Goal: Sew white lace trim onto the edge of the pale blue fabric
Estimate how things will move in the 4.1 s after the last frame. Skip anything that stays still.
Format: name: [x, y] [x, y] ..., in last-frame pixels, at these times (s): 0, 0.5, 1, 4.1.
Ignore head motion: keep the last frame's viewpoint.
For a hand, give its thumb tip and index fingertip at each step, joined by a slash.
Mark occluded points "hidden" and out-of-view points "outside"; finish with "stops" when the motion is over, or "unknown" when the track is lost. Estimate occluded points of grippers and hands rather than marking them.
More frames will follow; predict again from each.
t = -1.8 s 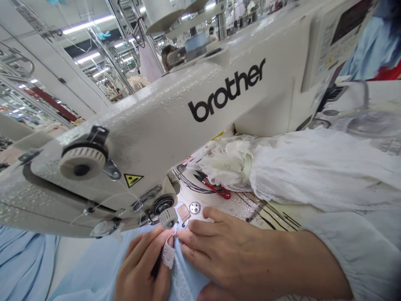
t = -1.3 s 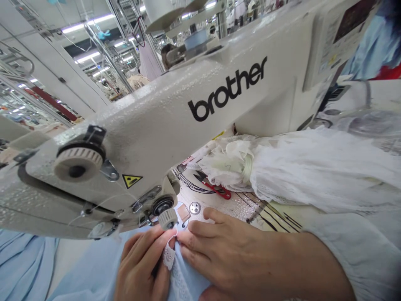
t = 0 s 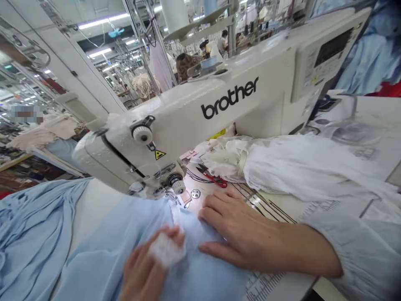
pale blue fabric: [122, 247] [136, 264] [123, 282] [123, 260]
white lace trim strip: [170, 238] [180, 231] [180, 231] [185, 236]
left hand: [180, 267]/[177, 228] [116, 291]/[123, 258] outside/[132, 271] [183, 271]/[185, 259]
right hand: [200, 247]/[206, 227] [199, 259]/[209, 254] [192, 268]/[200, 267] [205, 250]/[195, 244]

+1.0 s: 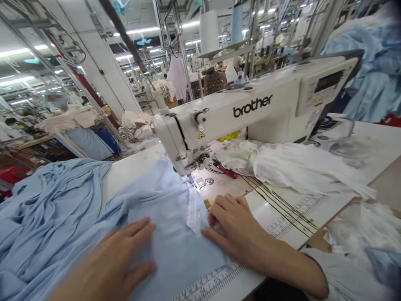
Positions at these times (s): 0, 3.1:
pale blue fabric: [154, 230] [159, 210]
left hand: [148, 257]/[158, 226] [203, 225]/[204, 218]
right hand: [207, 229]/[214, 227] [217, 219]/[209, 214]

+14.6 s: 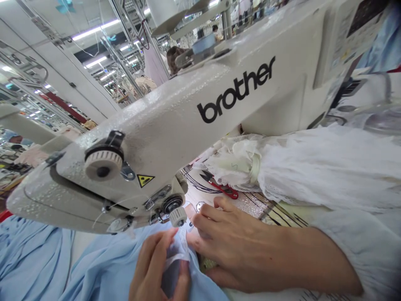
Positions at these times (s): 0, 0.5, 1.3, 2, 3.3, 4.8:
pale blue fabric: [119, 268] [116, 268] [119, 266] [118, 264] [122, 257] [122, 259]
white lace trim strip: [179, 250] [176, 256] [177, 255] [176, 253] [186, 258] [189, 252]

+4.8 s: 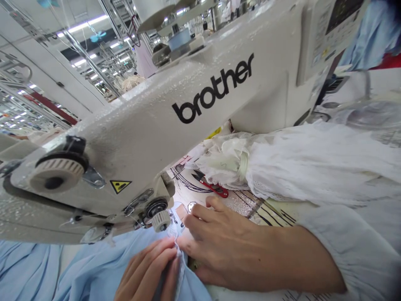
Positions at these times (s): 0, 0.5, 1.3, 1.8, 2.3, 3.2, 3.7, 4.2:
pale blue fabric: [107, 268] [104, 270] [110, 271] [108, 275] [105, 278] outside outside [108, 288]
white lace trim strip: [179, 255] [175, 252] [170, 248] [171, 244] [170, 240] [173, 264] [169, 267] [177, 274]
right hand: [189, 266]/[189, 244] [187, 271]/[190, 243] [188, 270]/[186, 241] [188, 269]/[186, 239] [188, 268]/[189, 245] outside/[194, 284] outside [211, 293]/[220, 267]

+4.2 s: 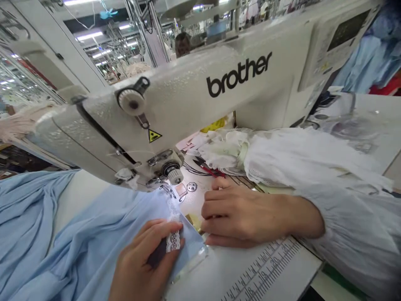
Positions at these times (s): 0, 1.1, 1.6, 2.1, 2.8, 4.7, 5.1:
pale blue fabric: [116, 234] [124, 224] [127, 209] [110, 217] [114, 227] [115, 230] [112, 233]
white lace trim strip: [174, 234] [177, 221] [174, 223] [174, 226] [173, 229] [174, 229] [169, 226]
left hand: [177, 242]/[179, 229] [173, 245]/[186, 240] unknown
right hand: [205, 245]/[212, 230] [208, 269]/[207, 246] [208, 269]/[207, 245] [206, 256]/[205, 245] [208, 267]/[210, 248] [210, 274]/[205, 244] [212, 280]/[207, 246]

